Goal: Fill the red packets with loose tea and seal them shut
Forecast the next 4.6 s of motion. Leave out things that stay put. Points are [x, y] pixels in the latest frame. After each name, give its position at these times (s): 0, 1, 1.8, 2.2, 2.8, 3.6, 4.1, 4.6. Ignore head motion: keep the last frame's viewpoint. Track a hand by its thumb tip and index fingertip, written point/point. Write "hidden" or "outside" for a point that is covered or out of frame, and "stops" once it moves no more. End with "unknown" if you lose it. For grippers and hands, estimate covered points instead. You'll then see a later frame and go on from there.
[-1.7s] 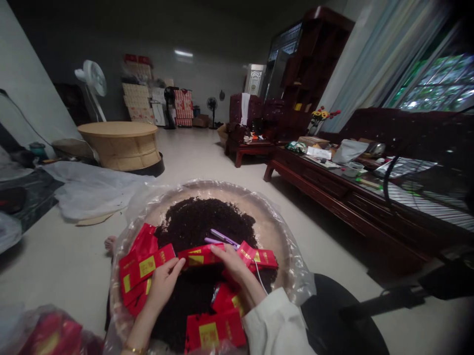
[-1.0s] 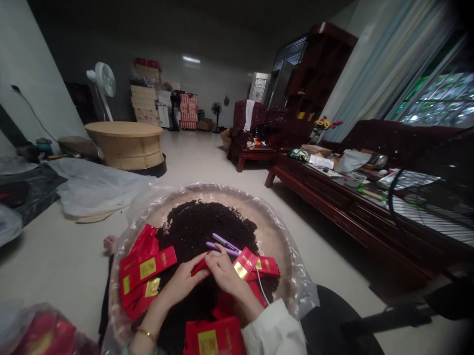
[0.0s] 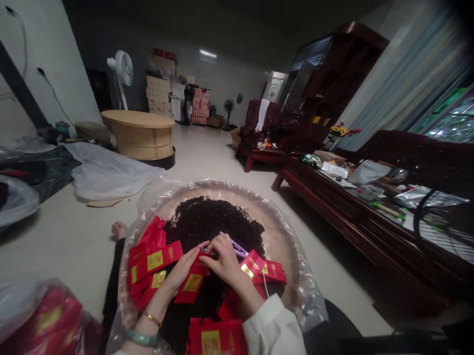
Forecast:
red tea packet with gold label: [193, 279] [196, 277] [194, 271] [192, 261] [192, 260] [193, 262] [194, 258] [188, 256]
left hand: [202, 248]/[209, 242] [203, 250]/[213, 253] [197, 250]/[203, 243] [189, 246]/[189, 237] [188, 245]/[187, 243] [192, 246]/[190, 250] [188, 244]/[187, 245] [181, 244]/[179, 243]
right hand: [200, 256]/[207, 256] [205, 243]/[203, 246] [208, 234]/[207, 229] [194, 244]/[192, 224] [196, 241]/[198, 237] [197, 235]/[192, 234] [201, 230]/[196, 225] unknown

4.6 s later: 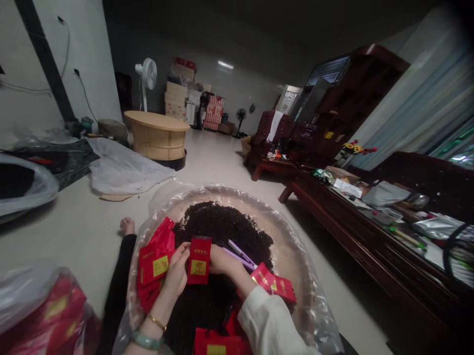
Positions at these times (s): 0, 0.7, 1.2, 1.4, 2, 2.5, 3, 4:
red tea packet with gold label: [199, 260] [204, 265] [203, 265] [203, 267] [209, 261] [211, 266] [204, 268] [208, 279]
purple handheld heat sealer: [240, 255] [240, 255] hidden hidden hidden hidden [231, 248] [222, 252]
left hand: [193, 247]/[191, 246] [201, 250]/[199, 252] [200, 249]/[199, 250] [200, 248]/[200, 248] [216, 265]/[212, 254] [220, 275]/[218, 264] [215, 264]/[211, 260] [221, 271]/[219, 268]

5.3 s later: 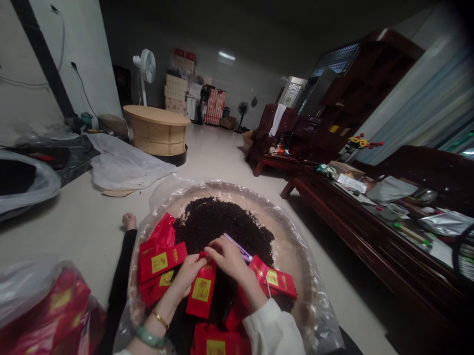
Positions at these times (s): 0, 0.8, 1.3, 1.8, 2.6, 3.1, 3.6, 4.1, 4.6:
red tea packet with gold label: [202, 286] [203, 298] [210, 285] [222, 282] [217, 303] [216, 307] [196, 324] [178, 334] [178, 325]
left hand: [212, 255]/[212, 261] [204, 255]/[205, 263] [212, 264]/[214, 247] [223, 286]/[229, 282] [203, 326]/[204, 336] [202, 322]/[206, 315] [170, 327]/[186, 318] [152, 323]/[173, 313] [171, 267]/[181, 243]
right hand: [208, 247]/[209, 248] [200, 261]/[209, 262] [214, 254]/[216, 260] [205, 275]/[205, 283] [230, 261]/[223, 272] [223, 294]/[229, 288] [221, 311]/[224, 307] [218, 305]/[217, 298] [231, 262]/[230, 264]

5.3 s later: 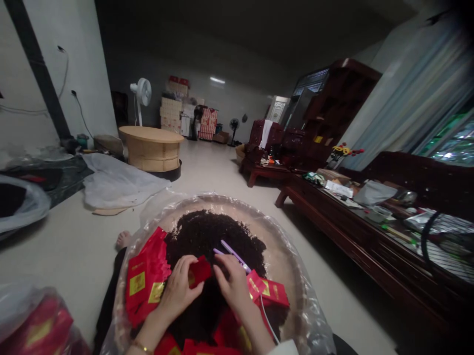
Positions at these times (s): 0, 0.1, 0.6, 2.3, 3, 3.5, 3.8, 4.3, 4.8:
red tea packet with gold label: [196, 273] [196, 272] [193, 280] [180, 264] [183, 266] [190, 270] [189, 284] [182, 273] [191, 274]
left hand: [196, 277]/[198, 263] [196, 278]/[198, 265] [194, 283]/[200, 267] [184, 265]/[176, 257] [187, 268]/[180, 257] [195, 272]/[187, 255] [200, 278]/[199, 276] [193, 269]/[193, 267] [200, 284]/[201, 277]
right hand: [216, 267]/[212, 257] [206, 272]/[201, 261] [202, 275]/[201, 280] [197, 274]/[192, 267] [198, 242]/[190, 234] [198, 250]/[197, 253] [198, 254]/[198, 253] [200, 286]/[195, 276] [201, 251]/[194, 246]

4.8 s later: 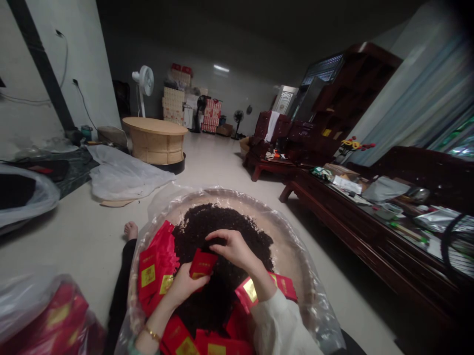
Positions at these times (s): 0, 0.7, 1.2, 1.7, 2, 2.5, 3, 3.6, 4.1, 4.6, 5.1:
red tea packet with gold label: [201, 267] [200, 279] [198, 275] [197, 279] [196, 280] [197, 287] [198, 286] [196, 286] [194, 299] [191, 309] [190, 309]
purple handheld heat sealer: [242, 253] [242, 253] [235, 248] [233, 250] [229, 242] [216, 259] [215, 258] [231, 243] [239, 252] stops
left hand: [210, 277]/[210, 270] [214, 280]/[210, 270] [208, 269]/[208, 264] [209, 269]/[207, 265] [209, 269]/[206, 266] [213, 275]/[210, 272] [199, 254]/[209, 262] [207, 266]/[208, 267] [208, 264]/[209, 272] [208, 266]/[208, 279] [208, 264]/[213, 270]
right hand: [212, 246]/[205, 240] [198, 251]/[203, 258] [229, 251]/[229, 238] [235, 258]/[233, 248] [230, 250]/[227, 239] [222, 266]/[216, 254] [218, 261]/[211, 259] [233, 247]/[230, 240] [206, 264]/[205, 266] [207, 272]/[203, 272] [203, 279]/[208, 276]

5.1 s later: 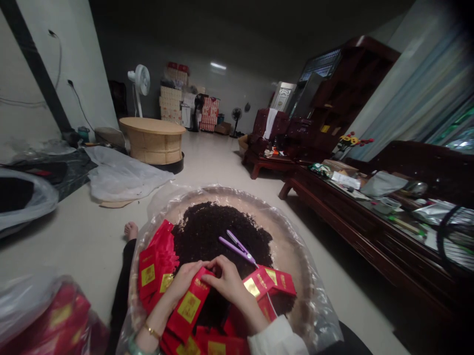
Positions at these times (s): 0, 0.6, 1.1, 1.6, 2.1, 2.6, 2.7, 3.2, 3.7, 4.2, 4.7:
red tea packet with gold label: [190, 306] [188, 309] [210, 302] [204, 303] [204, 323] [203, 318] stops
left hand: [207, 262]/[212, 267] [205, 264]/[207, 252] [210, 266]/[205, 252] [214, 291]/[214, 270] [213, 320]/[214, 319] [198, 287]/[202, 281] [178, 273]/[182, 266] [175, 279]/[176, 275] [212, 309]/[216, 308] [229, 294]/[233, 296] [232, 289]/[233, 293]
right hand: [203, 277]/[207, 274] [204, 275]/[209, 279] [212, 267]/[219, 271] [213, 277]/[220, 278] [217, 270]/[220, 275] [211, 279]/[212, 284] [210, 279]/[211, 285] [208, 286]/[207, 291] [217, 270]/[215, 274] [224, 261]/[222, 264] [245, 251]/[241, 254]

